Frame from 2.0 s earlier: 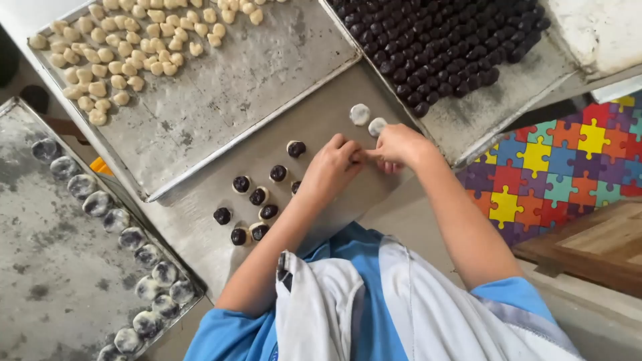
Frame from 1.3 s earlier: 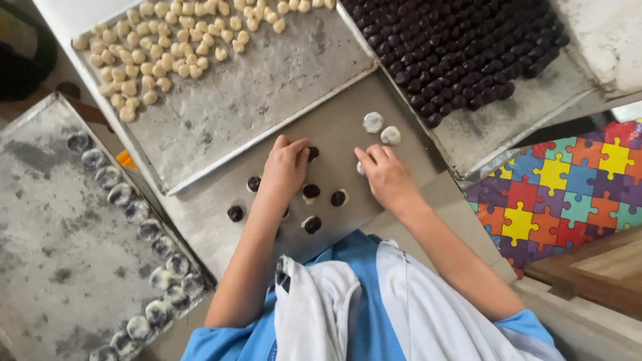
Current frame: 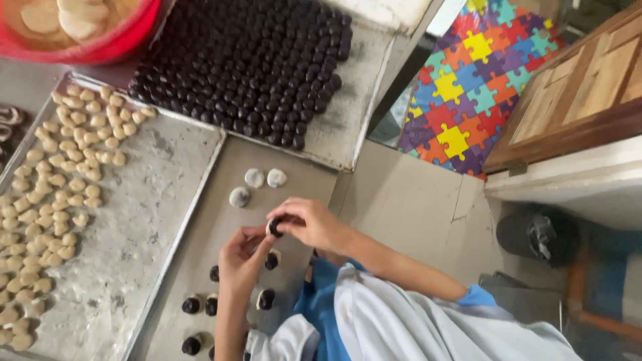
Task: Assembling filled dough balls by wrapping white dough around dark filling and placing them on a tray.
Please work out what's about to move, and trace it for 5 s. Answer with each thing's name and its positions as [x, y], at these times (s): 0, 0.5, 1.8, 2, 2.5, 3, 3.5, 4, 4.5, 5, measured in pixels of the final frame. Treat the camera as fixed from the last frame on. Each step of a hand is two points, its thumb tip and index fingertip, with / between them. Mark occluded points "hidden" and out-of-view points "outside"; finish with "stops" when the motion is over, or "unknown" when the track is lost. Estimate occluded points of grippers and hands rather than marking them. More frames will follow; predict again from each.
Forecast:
filled dough ball: [275, 227] [281, 219] [281, 216] [281, 216] [279, 216] [278, 216] [279, 216] [263, 203] stops
filled dough ball: [271, 261] [271, 261] [271, 261] [271, 261] [271, 261] [271, 261] [273, 255] [276, 264] [277, 243] [289, 233]
left hand: [274, 237]/[268, 231] [283, 229]/[273, 213] [272, 220]/[271, 214] [272, 221]/[270, 210] [288, 222]/[275, 211] [253, 255]/[252, 256] [273, 264]/[271, 249] [280, 267]/[270, 257] [279, 247]/[271, 235] [288, 236]/[282, 229]
right hand: [275, 227]/[267, 215] [281, 218]/[279, 211] [281, 214]/[274, 212] [279, 214]/[275, 212] [274, 224]/[303, 221] [276, 208]/[271, 198] [280, 219]/[268, 214] [289, 267]/[277, 252] [285, 242]/[273, 232] [294, 229]/[289, 225]

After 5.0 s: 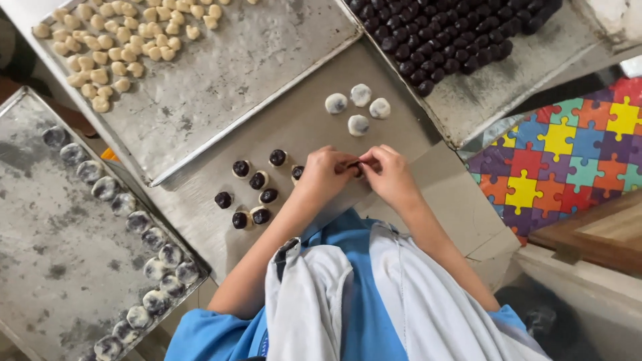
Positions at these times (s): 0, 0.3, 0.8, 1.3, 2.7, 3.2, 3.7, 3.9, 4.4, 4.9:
filled dough ball: [357, 166] [350, 162] [345, 158] [346, 159] [345, 162] [345, 165] [325, 132] stops
filled dough ball: [298, 172] [298, 172] [298, 172] [298, 172] [298, 172] [298, 172] [300, 176] [296, 183] [315, 174] [342, 173]
left hand: [356, 169]/[354, 160] [347, 156]/[348, 150] [337, 162]/[334, 147] [343, 168]/[336, 149] [322, 144]/[321, 127] [279, 157]/[280, 151] [300, 178]/[292, 173] [295, 190]/[290, 178] [314, 183]/[308, 149] [346, 178]/[341, 166]
right hand: [364, 166]/[362, 160] [358, 170]/[355, 164] [358, 167]/[354, 162] [352, 167]/[345, 151] [346, 167]/[374, 173] [346, 166]/[343, 154] [330, 172]/[326, 159] [313, 185]/[309, 169] [320, 179]/[318, 167] [348, 177]/[346, 164]

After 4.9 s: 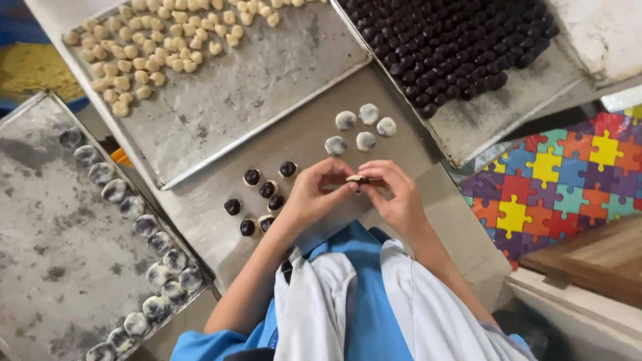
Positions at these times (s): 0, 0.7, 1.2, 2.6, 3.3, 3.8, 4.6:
filled dough ball: [356, 180] [357, 181] [349, 175] [352, 170] [351, 170] [347, 174] [407, 160]
filled dough ball: [288, 169] [288, 169] [288, 169] [288, 169] [288, 169] [288, 169] [295, 184]
left hand: [359, 185]/[355, 175] [359, 182]/[356, 171] [346, 173]/[345, 166] [351, 180]/[355, 173] [352, 180]/[345, 159] [283, 159]/[281, 149] [296, 194]/[292, 178]
right hand: [360, 186]/[359, 174] [360, 178]/[360, 170] [359, 182]/[356, 177] [360, 181]/[354, 168] [350, 172]/[374, 184] [347, 176]/[362, 170] [406, 174]/[408, 163]

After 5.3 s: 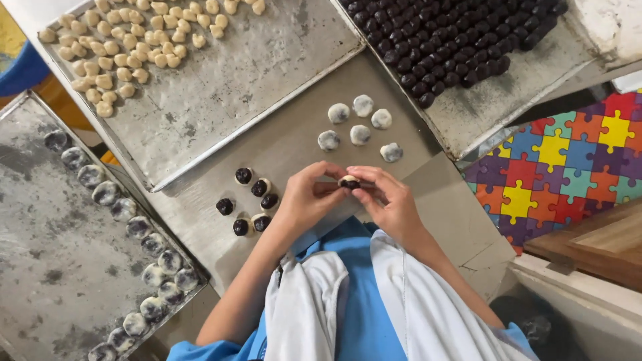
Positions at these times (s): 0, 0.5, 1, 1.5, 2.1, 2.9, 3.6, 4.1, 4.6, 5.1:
filled dough ball: [349, 183] [349, 180] [339, 172] [336, 173] hidden hidden [335, 174] [391, 171] [353, 159] [353, 159]
filled dough ball: [305, 217] [305, 217] [305, 217] hidden hidden hidden hidden hidden [304, 225] [347, 187]
left hand: [349, 191]/[347, 175] [349, 182]/[344, 173] [336, 176]/[332, 166] [336, 180]/[331, 167] [334, 177]/[339, 166] [343, 187]/[340, 167] [307, 218]/[305, 214] [310, 217]/[298, 215] [305, 237]/[296, 231] [344, 195]/[337, 173]
right hand: [352, 190]/[349, 172] [349, 183]/[343, 165] [341, 180]/[339, 167] [343, 182]/[340, 174] [347, 183]/[337, 164] [339, 178]/[360, 191] [341, 178]/[327, 165] [387, 188]/[387, 180] [343, 216]/[336, 212] [350, 194]/[345, 177]

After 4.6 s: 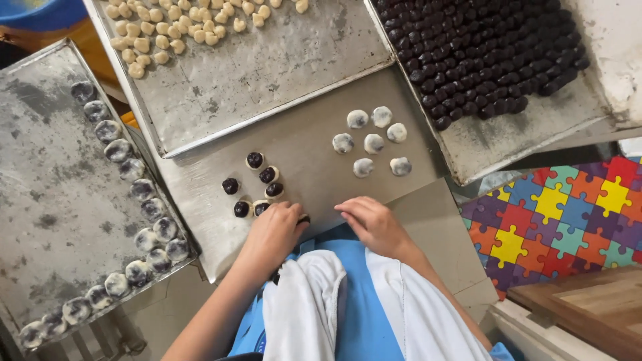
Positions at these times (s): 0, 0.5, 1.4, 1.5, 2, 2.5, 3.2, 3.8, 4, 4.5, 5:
filled dough ball: [303, 219] [354, 186] [331, 186] [332, 185] [330, 183] [331, 181] [324, 181] [326, 181] [327, 181] [325, 194] [311, 162]
left hand: [302, 230]/[294, 223] [350, 193]/[347, 172] [328, 191]/[329, 177] [330, 186]/[330, 174] [327, 188]/[326, 176] [328, 189]/[328, 174] [323, 197]/[331, 162] [287, 169]/[284, 165] [269, 191]/[271, 188] [267, 194]/[277, 188] [262, 198]/[268, 192]
right hand: [344, 215]/[338, 211] [356, 194]/[354, 177] [338, 185]/[339, 179] [331, 198]/[333, 178] [335, 198]/[334, 179] [332, 187]/[328, 175] [338, 174]/[344, 189] [322, 183]/[347, 205] [342, 174]/[345, 169] [328, 195]/[326, 184] [285, 218]/[289, 210]

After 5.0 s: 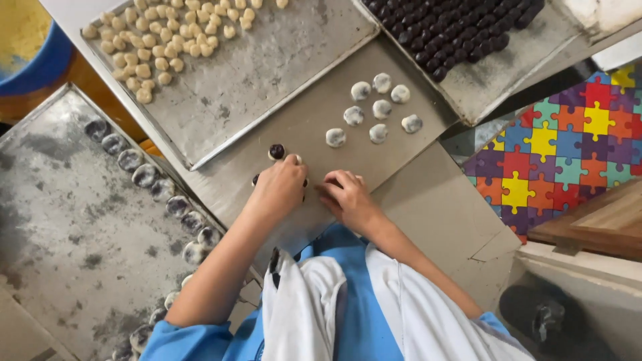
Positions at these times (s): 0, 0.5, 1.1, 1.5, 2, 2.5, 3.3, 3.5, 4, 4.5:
filled dough ball: hidden [328, 176] [351, 180] [353, 186] [352, 187] [347, 177] stops
left hand: [295, 186]/[299, 179] [330, 186]/[330, 165] [351, 183]/[353, 168] [352, 190]/[353, 178] [350, 193]/[351, 182] [350, 187]/[343, 170] [344, 183]/[346, 161] [341, 180]/[345, 173] [352, 189]/[348, 171] [296, 199]/[296, 193]
right hand: [322, 199]/[323, 191] [331, 191]/[331, 166] [355, 188]/[353, 160] [355, 189]/[353, 177] [358, 184]/[356, 177] [359, 186]/[355, 169] [352, 181]/[350, 175] [353, 179]/[351, 176] [350, 175]/[368, 191] [346, 169]/[362, 173]

